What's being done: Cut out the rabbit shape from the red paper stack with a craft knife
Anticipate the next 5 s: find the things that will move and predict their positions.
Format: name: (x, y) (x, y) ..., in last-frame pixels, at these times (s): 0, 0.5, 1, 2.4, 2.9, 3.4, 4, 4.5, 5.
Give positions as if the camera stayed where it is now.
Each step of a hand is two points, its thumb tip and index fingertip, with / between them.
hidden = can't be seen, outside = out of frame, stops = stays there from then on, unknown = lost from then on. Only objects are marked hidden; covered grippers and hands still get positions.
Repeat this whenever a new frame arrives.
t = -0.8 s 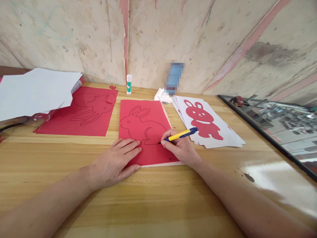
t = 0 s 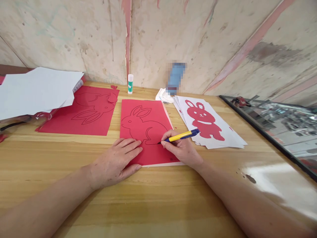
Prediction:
yellow and blue pen-style craft knife: (179, 136) (180, 136) (179, 136) (178, 137) (178, 138) (178, 138) (177, 136) (183, 132) (173, 130)
right hand: (162, 142)/(163, 142) (163, 141)/(164, 142) (162, 142)/(163, 143) (161, 143)/(162, 143) (161, 143)/(161, 143) (161, 143)/(161, 143) (160, 141)/(162, 142) (163, 139)/(166, 140) (157, 136)/(160, 137)

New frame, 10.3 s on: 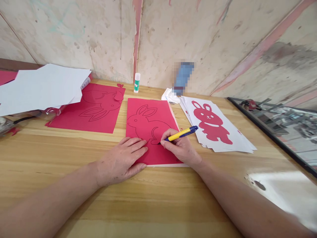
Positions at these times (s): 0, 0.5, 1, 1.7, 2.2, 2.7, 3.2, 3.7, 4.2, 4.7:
yellow and blue pen-style craft knife: (178, 135) (177, 136) (177, 137) (176, 137) (175, 139) (174, 139) (174, 140) (173, 140) (173, 140) (181, 132)
right hand: (161, 141)/(163, 142) (160, 142)/(162, 143) (160, 142)/(161, 143) (159, 143)/(159, 143) (158, 144)/(158, 144) (157, 144)/(157, 144) (157, 144)/(156, 144) (156, 143)/(155, 143) (156, 144)/(155, 143) (163, 136)/(163, 136)

